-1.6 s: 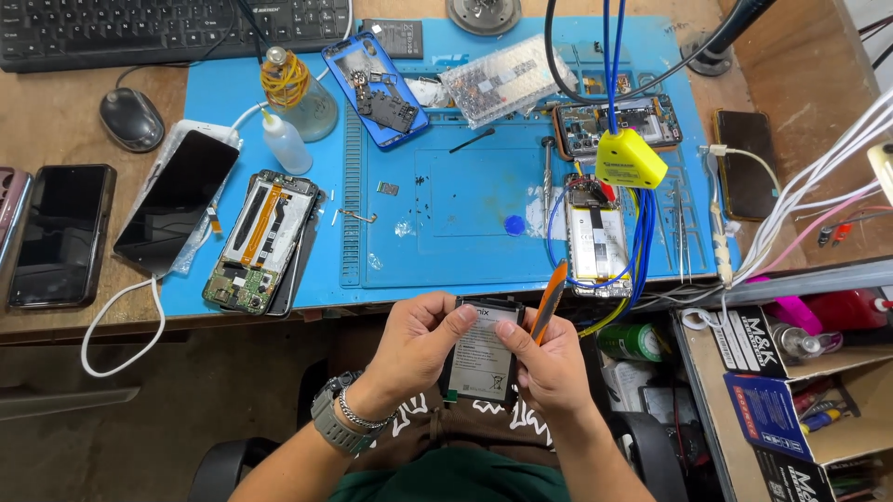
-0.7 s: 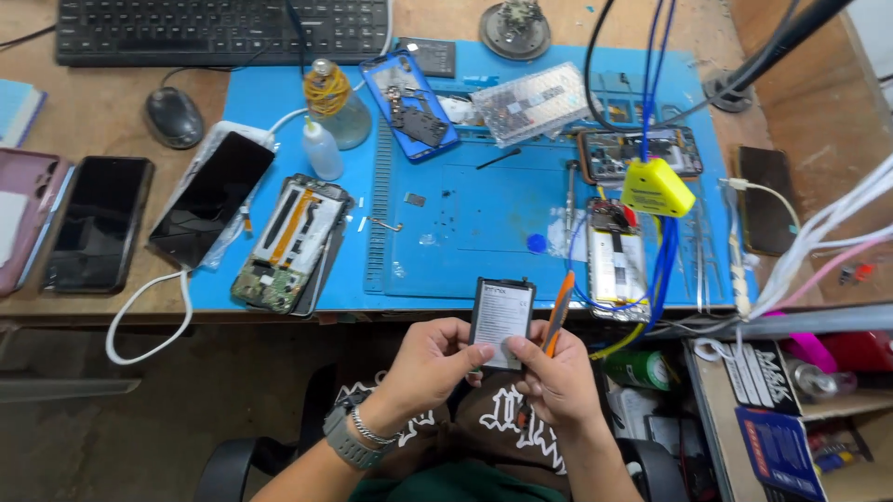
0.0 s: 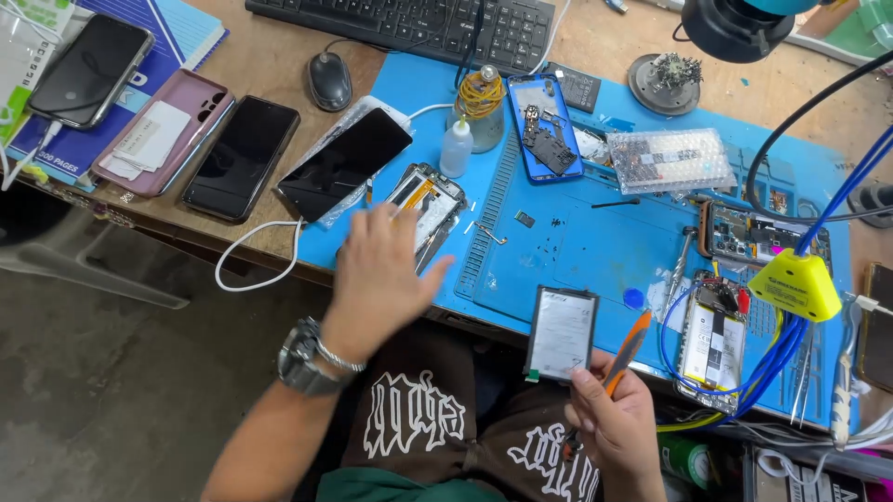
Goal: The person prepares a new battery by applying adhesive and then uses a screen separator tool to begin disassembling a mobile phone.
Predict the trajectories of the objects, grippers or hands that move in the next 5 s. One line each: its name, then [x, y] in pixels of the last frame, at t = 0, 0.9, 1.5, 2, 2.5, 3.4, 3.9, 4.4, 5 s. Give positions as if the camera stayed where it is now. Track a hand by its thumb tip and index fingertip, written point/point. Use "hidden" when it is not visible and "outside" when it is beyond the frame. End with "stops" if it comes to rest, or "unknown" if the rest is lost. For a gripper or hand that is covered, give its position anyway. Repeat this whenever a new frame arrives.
phone battery with grey label: [561, 335] [420, 242] [409, 241] stops
orange utility knife: [622, 363] [470, 240] [499, 290] outside outside stops
opened phone with black screen and orange ribbon cable: [420, 209] [361, 186] [372, 249] [502, 306] [576, 329] [564, 342] [568, 365] [550, 325] [570, 285]
left hand: [451, 262]/[414, 213] [359, 239]/[333, 194] [358, 301]/[345, 250] [482, 353]/[483, 285] [545, 363]/[559, 311] [545, 387]/[595, 315] [540, 374]/[590, 342] [523, 326]/[583, 312] [552, 304]/[586, 264]
right hand: [578, 371]/[566, 351] [434, 267]/[427, 260] [484, 310]/[487, 316] outside outside [593, 417]/[576, 374] [597, 361]/[602, 339] [614, 402]/[606, 391] [588, 398]/[617, 357]

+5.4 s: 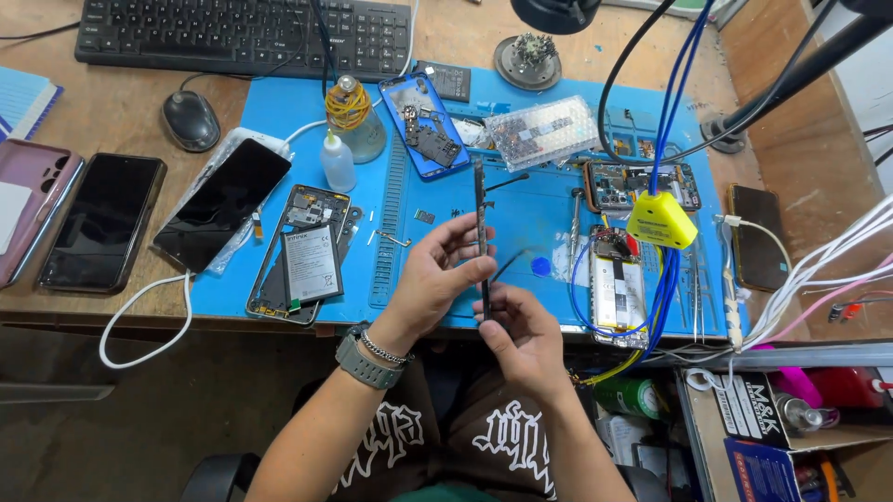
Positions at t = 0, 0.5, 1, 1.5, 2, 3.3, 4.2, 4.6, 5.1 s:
opened phone with black screen and orange ribbon cable: [481, 240] [489, 225] [497, 237] [476, 239] [491, 274] [507, 304] [508, 324] [507, 325] [519, 365]
left hand: [494, 267]/[479, 215] [506, 262]/[484, 207] [482, 229]/[480, 202] [468, 238]/[464, 202] [479, 253]/[472, 229] [466, 277]/[466, 282] [424, 306]/[442, 310] [422, 305]/[438, 303] [467, 404]/[460, 320]
right hand: [481, 322]/[487, 295] [492, 300]/[486, 284] [546, 307]/[510, 284] [536, 341]/[523, 324] [527, 349]/[514, 335] [569, 341]/[548, 342] [588, 345]/[563, 335] [583, 369]/[569, 334] [598, 379]/[574, 363]

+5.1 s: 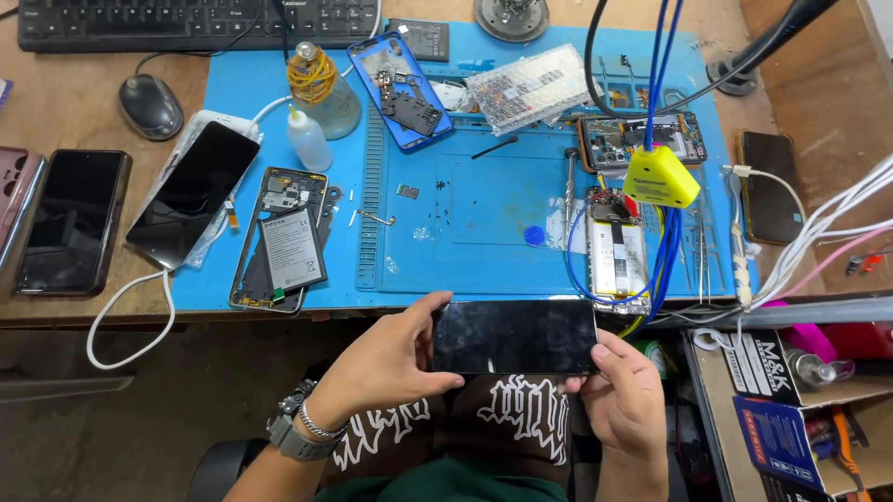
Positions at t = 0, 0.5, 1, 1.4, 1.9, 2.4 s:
opened phone with black screen and orange ribbon cable: [513, 337] [483, 284] stops
left hand: [459, 382]/[450, 295] [426, 323]/[429, 250] [434, 318]/[427, 248] [439, 320]/[430, 245] [435, 322]/[428, 248] [432, 325]/[429, 247]
right hand: [597, 347]/[573, 332] [542, 325]/[558, 281] [545, 319]/[562, 282] [487, 319]/[527, 263] [465, 344]/[474, 285] [416, 330]/[462, 255]

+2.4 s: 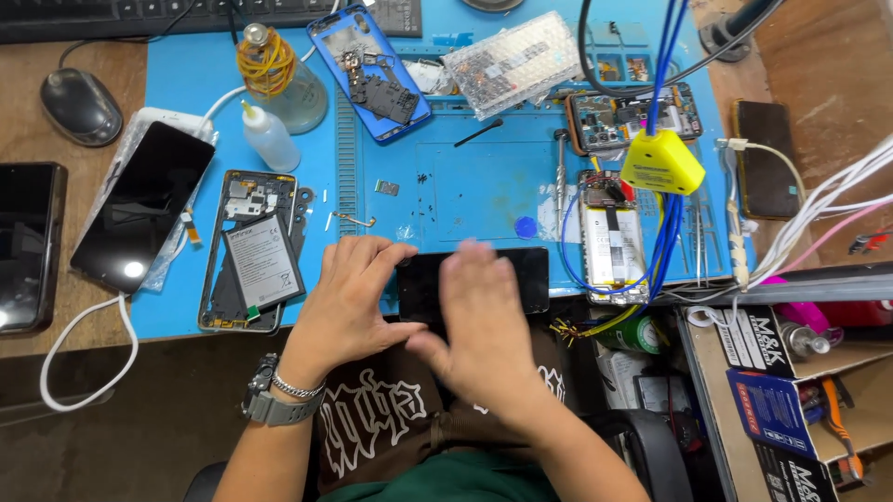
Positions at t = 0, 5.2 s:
opened phone with black screen and orange ribbon cable: [472, 282] [363, 260]
left hand: [422, 335]/[412, 253] [362, 333]/[329, 229]

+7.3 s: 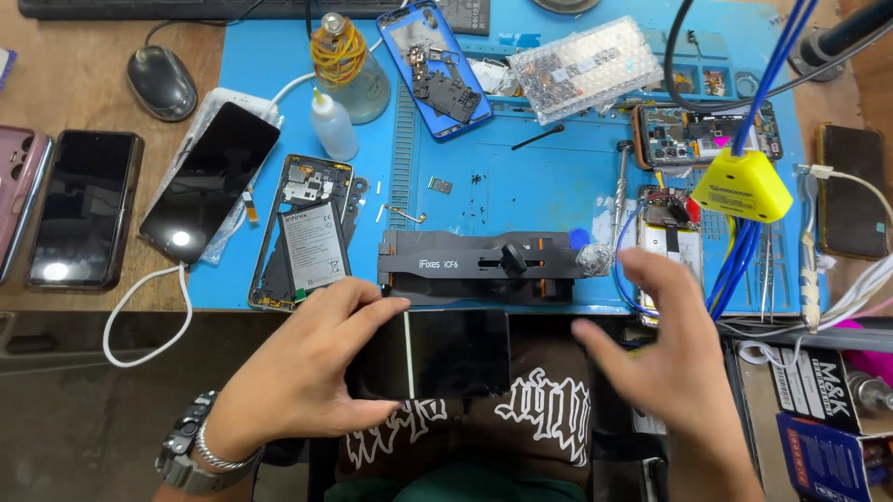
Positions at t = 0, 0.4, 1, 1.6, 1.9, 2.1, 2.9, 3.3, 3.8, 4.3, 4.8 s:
opened phone with black screen and orange ribbon cable: [427, 354] [509, 388] [524, 368] [479, 294] [486, 291] [495, 288] [517, 268] [522, 253] [527, 236] [512, 238] [533, 238]
black screen separator tool: [486, 265] [486, 265] [504, 253] [476, 256] [489, 258] [499, 262] [494, 269] [490, 272] [459, 258] [419, 251] [458, 261]
left hand: [393, 403]/[404, 303] [470, 429]/[493, 339] [485, 255]/[481, 236] [438, 275]/[422, 244] [463, 272]/[450, 244] [493, 271]/[483, 249] [471, 316]/[486, 231] [474, 308]/[491, 237] [478, 303]/[488, 229] [474, 306]/[489, 226] [490, 306]/[496, 233]
right hand: [583, 324]/[624, 258] [512, 443]/[525, 360] [557, 418]/[555, 358] [503, 313]/[488, 251] [498, 314]/[490, 246] [492, 316]/[508, 226] [533, 315]/[553, 225] [568, 306]/[566, 234] [563, 277]/[558, 273] [521, 330]/[497, 253] [516, 360]/[507, 275]

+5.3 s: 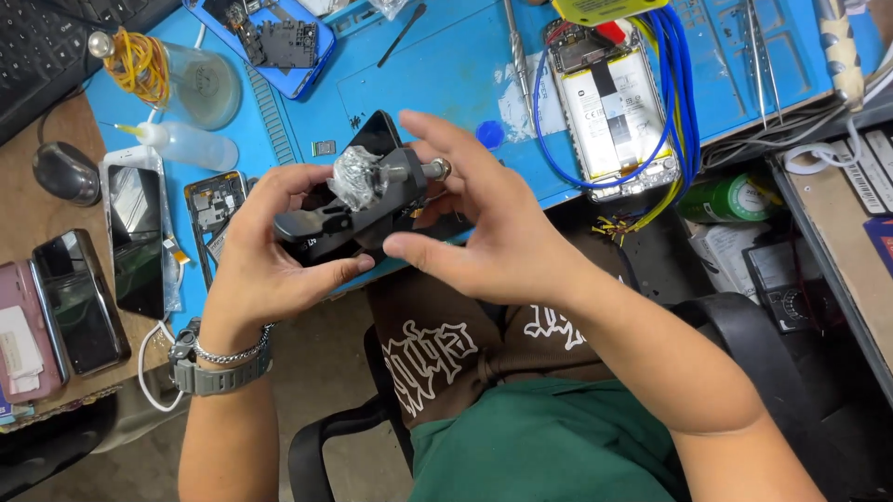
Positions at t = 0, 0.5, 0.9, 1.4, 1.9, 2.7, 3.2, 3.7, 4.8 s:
opened phone with black screen and orange ribbon cable: [371, 160] [370, 172] [376, 173] [370, 186] [372, 215] [380, 220] [390, 230] [393, 230] [398, 242]
black screen separator tool: [356, 212] [384, 211] [391, 210] [399, 204] [430, 185] [387, 242] [392, 254] [393, 254] [389, 272]
left hand: [367, 259]/[332, 174] [368, 258]/[340, 177] [366, 261]/[340, 177] [356, 275]/[324, 193] [343, 298]/[328, 198] [356, 294]/[336, 209] [354, 295]/[343, 213] [355, 295]/[345, 214] [354, 301]/[353, 221]
right hand: [394, 242]/[402, 119] [484, 186]/[463, 158] [532, 188]/[488, 158] [504, 198]/[497, 176] [524, 153]/[547, 153] [499, 231]/[500, 227] [506, 265]/[492, 211] [510, 247]/[501, 229] [507, 266]/[511, 250]

